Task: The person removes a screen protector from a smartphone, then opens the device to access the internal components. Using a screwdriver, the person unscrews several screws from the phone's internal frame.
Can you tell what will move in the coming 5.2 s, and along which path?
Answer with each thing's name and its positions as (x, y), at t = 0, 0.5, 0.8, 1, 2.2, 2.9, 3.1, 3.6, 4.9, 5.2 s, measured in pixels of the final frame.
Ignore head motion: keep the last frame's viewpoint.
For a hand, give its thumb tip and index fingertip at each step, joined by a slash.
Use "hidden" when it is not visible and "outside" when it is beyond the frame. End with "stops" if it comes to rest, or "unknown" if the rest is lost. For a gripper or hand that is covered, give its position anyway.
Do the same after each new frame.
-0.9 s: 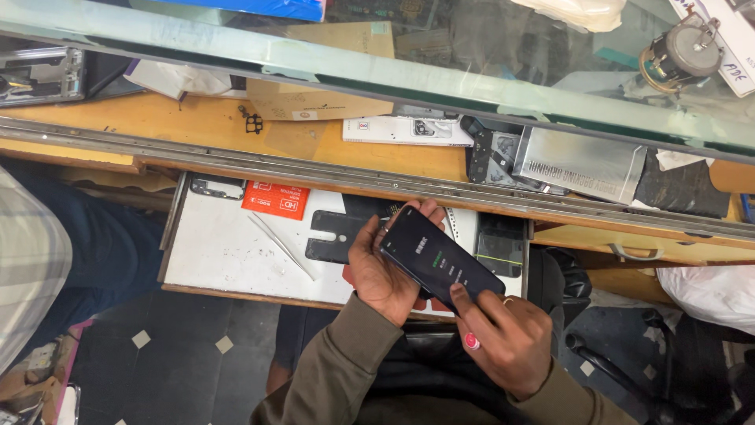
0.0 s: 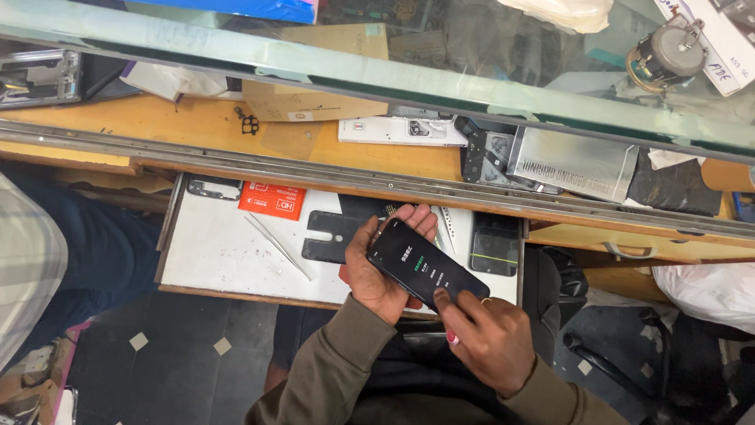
black smartphone without back cover: (427, 267) (429, 270) (443, 261) (426, 269) (453, 262) (446, 267) (445, 268) (442, 265) (453, 293) (454, 296)
small screwdriver with pink cap: (453, 338) (460, 347) (476, 342) (448, 339) (492, 323) (487, 324) (487, 324) (486, 325) (495, 371) (496, 374)
left hand: (370, 219)/(410, 208) (357, 221)/(401, 210) (360, 218)/(403, 208) (360, 220)/(404, 208) (328, 211)/(375, 208) (340, 216)/(388, 214) (342, 217)/(390, 216) (370, 234)/(396, 204) (419, 285)/(404, 221) (423, 289)/(403, 221)
right hand: (449, 322)/(440, 295) (456, 323)/(449, 294) (457, 314)/(452, 290) (446, 327)/(435, 300) (463, 297)/(470, 280) (459, 300)/(464, 279) (458, 301)/(464, 279) (456, 301)/(462, 280) (475, 331)/(463, 281) (475, 333)/(464, 284)

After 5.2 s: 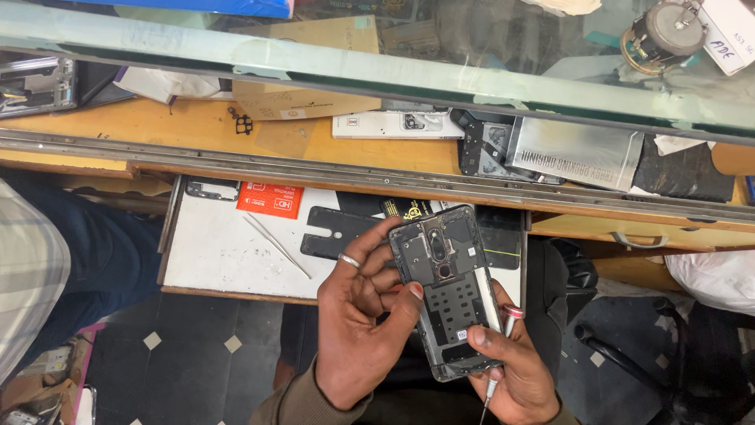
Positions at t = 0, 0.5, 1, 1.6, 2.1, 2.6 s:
black smartphone without back cover: (449, 293) (447, 296) (462, 271) (419, 266) (438, 300) (424, 323)
small screwdriver with pink cap: (495, 371) (495, 372) (507, 364) (473, 323) (494, 368) (486, 408)
left hand: (417, 287)/(395, 219) (410, 292)/(392, 221) (343, 213)/(402, 203) (348, 214)/(403, 208) (361, 236)/(425, 217) (344, 253)/(421, 219)
right hand: (473, 330)/(463, 280) (471, 335)/(461, 282) (465, 316)/(469, 277) (442, 315)/(440, 266) (464, 334)/(448, 297) (492, 325)/(456, 305)

